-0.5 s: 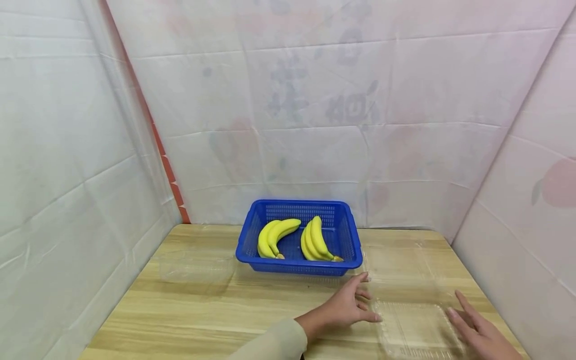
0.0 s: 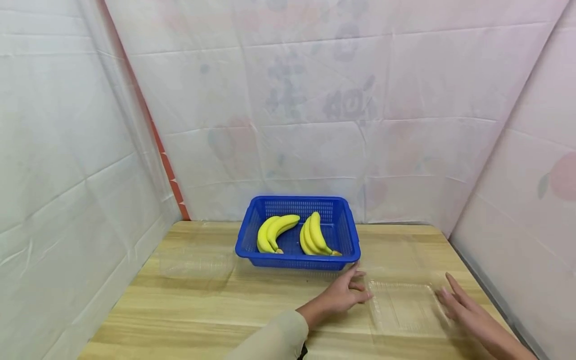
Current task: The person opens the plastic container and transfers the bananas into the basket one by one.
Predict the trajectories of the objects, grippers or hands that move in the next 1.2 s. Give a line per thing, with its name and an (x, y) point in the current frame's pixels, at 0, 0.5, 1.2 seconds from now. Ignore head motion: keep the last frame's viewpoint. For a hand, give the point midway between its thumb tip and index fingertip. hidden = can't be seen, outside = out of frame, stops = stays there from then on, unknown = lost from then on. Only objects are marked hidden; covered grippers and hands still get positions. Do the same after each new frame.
clear plastic clamshell container: (402, 286) (396, 275) hidden
right hand: (456, 283) (446, 267) unknown

